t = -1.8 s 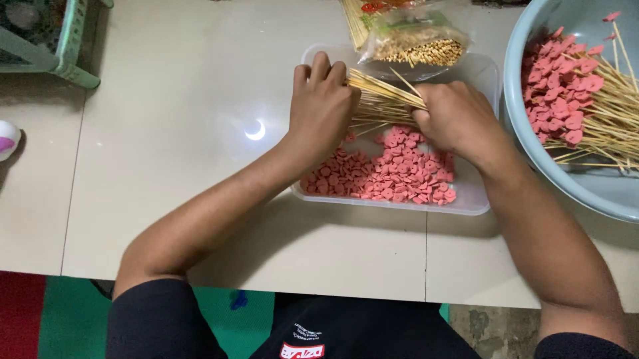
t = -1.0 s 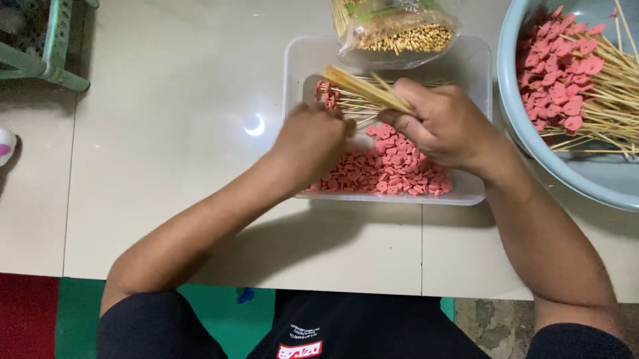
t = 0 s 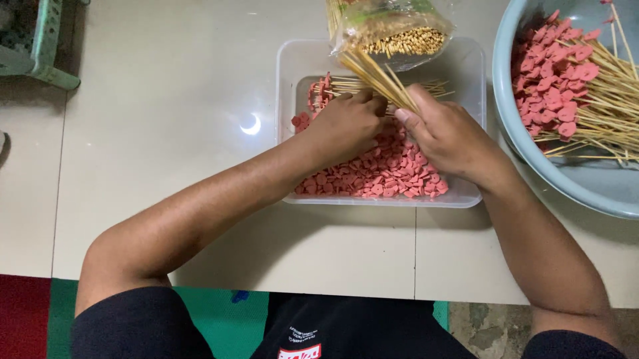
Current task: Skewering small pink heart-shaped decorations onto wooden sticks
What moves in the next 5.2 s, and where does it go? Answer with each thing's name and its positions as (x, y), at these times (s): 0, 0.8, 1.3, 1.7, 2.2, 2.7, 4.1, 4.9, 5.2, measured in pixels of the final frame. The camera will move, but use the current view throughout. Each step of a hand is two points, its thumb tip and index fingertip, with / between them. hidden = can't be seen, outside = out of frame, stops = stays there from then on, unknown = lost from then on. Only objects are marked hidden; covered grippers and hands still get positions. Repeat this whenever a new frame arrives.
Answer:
bundle of wooden skewers: (391, 92) (410, 89) (418, 93) (421, 91) (418, 92) (421, 90) (399, 90) (398, 92) (399, 120)
small pink decoration: hidden (360, 74) (347, 61) (340, 56) (349, 67) (352, 70) hidden hidden hidden
left hand: (374, 142)/(380, 124) (362, 78)/(369, 65) (341, 70)/(351, 52) (333, 64)/(337, 54) (349, 74)/(346, 63) (360, 74)/(364, 78) (332, 84)/(331, 87) (329, 66)/(356, 60) (365, 78)/(389, 62)
right hand: (399, 115)/(404, 117) (414, 119)/(417, 98) (421, 119)/(432, 104) (421, 115)/(429, 107) (420, 114)/(426, 107) (420, 111)/(424, 111) (411, 112)/(412, 109) (403, 117)/(408, 115) (395, 140)/(412, 135)

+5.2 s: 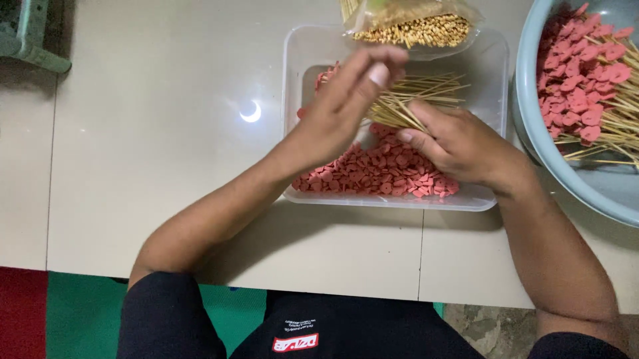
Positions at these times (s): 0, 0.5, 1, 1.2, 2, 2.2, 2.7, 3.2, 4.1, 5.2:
bundle of wooden skewers: (409, 118) (437, 85) (413, 99) (414, 98) (445, 88) (447, 88) (444, 88) (443, 90) (498, 91) (409, 104)
left hand: (380, 76)/(406, 57) (373, 115)/(386, 121) (375, 130)/(383, 115) (368, 133)/(384, 116) (373, 69)/(372, 58) (373, 67)/(369, 54) (369, 71)/(364, 65) (377, 77)/(369, 77) (335, 86)/(353, 80) (337, 76)/(337, 63)
right hand: (404, 138)/(423, 133) (430, 107)/(416, 104) (412, 117)/(408, 122) (413, 116)/(417, 123) (434, 103)/(437, 96) (433, 107)/(440, 99) (431, 109)/(436, 96) (428, 108)/(435, 100) (477, 90)/(471, 83) (425, 120)/(407, 80)

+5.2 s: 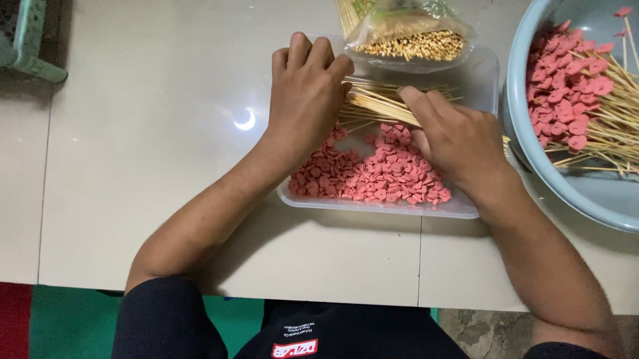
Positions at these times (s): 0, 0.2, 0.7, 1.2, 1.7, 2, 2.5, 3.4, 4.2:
bundle of wooden skewers: (407, 114) (408, 135) (410, 115) (424, 94) (427, 108) (433, 111) stops
small pink decoration: hidden hidden hidden hidden (392, 113) (394, 101) (382, 96) (377, 76) (384, 88)
left hand: (339, 85)/(340, 72) (371, 157)/(349, 116) (359, 142)/(369, 123) (371, 145)/(373, 116) (392, 128)/(387, 103) (397, 115)/(391, 96) (389, 106)/(394, 89) (372, 86)/(380, 65) (385, 100)/(390, 77)
right hand: (421, 130)/(406, 91) (430, 122)/(411, 117) (417, 124)/(408, 113) (422, 112)/(413, 102) (428, 118)/(410, 102) (434, 124)/(426, 102) (429, 119)/(426, 110) stops

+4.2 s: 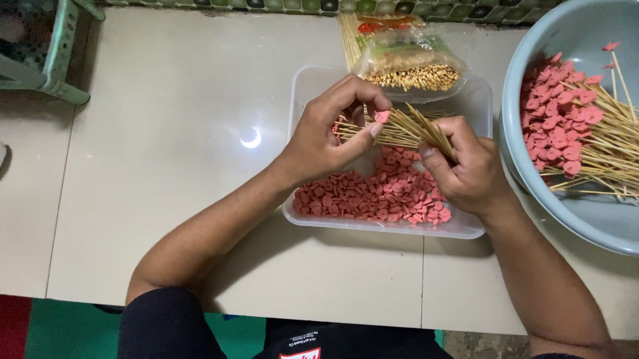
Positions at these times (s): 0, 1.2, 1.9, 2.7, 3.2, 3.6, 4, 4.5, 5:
bundle of wooden skewers: (431, 136) (423, 130) (414, 138) (407, 142) (405, 142) (404, 143) (413, 138) (437, 138) (437, 139)
left hand: (383, 127)/(387, 107) (371, 106)/(365, 108) (339, 125)/(351, 102) (374, 175)/(388, 167) (371, 173)/(386, 162) (368, 175)/(380, 160) (376, 172)/(384, 152) (365, 111)/(378, 96) (374, 116)/(382, 95)
right hand: (427, 144)/(425, 139) (437, 145)/(431, 119) (418, 157)/(421, 124) (412, 150)/(409, 137) (415, 153)/(406, 140) (413, 152)/(405, 139) (422, 147)/(412, 135) (446, 139)/(436, 126) (445, 143)/(440, 127)

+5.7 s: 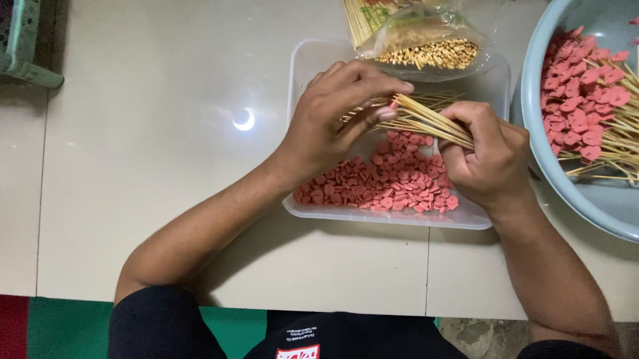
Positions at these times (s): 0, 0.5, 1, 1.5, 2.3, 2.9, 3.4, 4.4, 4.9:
bundle of wooden skewers: (445, 126) (453, 119) (456, 117) (435, 113) (434, 122) (424, 115) (425, 115) (453, 113) (453, 122)
small pink decoration: hidden hidden hidden hidden hidden hidden hidden (402, 103) (395, 84)
left hand: (394, 109)/(408, 87) (385, 92)/(401, 100) (377, 88)/(380, 108) (375, 86)/(364, 94) (329, 106)/(362, 78) (376, 157)/(384, 146) (374, 166)/(387, 148) (405, 112)/(409, 92) (389, 82)/(405, 61)
right hand: (460, 134)/(449, 112) (463, 126)/(453, 112) (467, 110)/(455, 109) (461, 138)/(447, 107) (446, 138)/(443, 106) (434, 133)/(433, 113) (434, 132)/(431, 118) (454, 113)/(447, 107) (447, 121)/(456, 118)

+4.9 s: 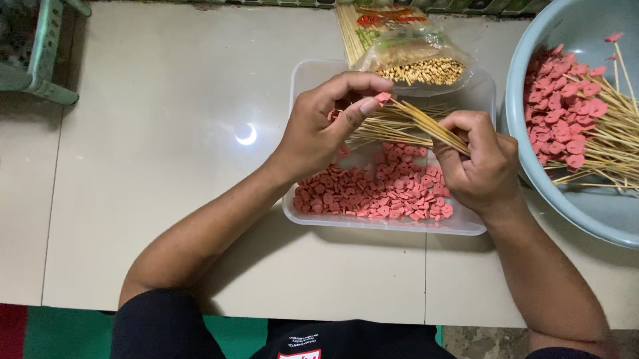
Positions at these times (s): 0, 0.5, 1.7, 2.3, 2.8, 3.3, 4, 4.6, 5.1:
bundle of wooden skewers: (441, 133) (441, 133) (444, 130) (443, 133) (444, 130) (477, 146) (420, 133) (424, 125) (425, 122)
small pink decoration: (382, 98) (382, 97) (383, 100) (387, 107) (388, 112) hidden hidden hidden hidden
left hand: (377, 96)/(390, 77) (377, 93)/(391, 76) (379, 104)/(389, 90) (386, 117)/(392, 95) (401, 134)/(391, 101) (380, 116)/(373, 111) (355, 110)/(353, 111) (376, 156)/(374, 143) (368, 165)/(393, 151)
right hand: (436, 132)/(444, 128) (436, 131)/(441, 127) (447, 131)/(442, 124) (445, 135)/(441, 123) (447, 133)/(444, 127) (471, 142)/(469, 131) (435, 149)/(427, 124) (429, 130)/(431, 121) (430, 129)/(428, 119)

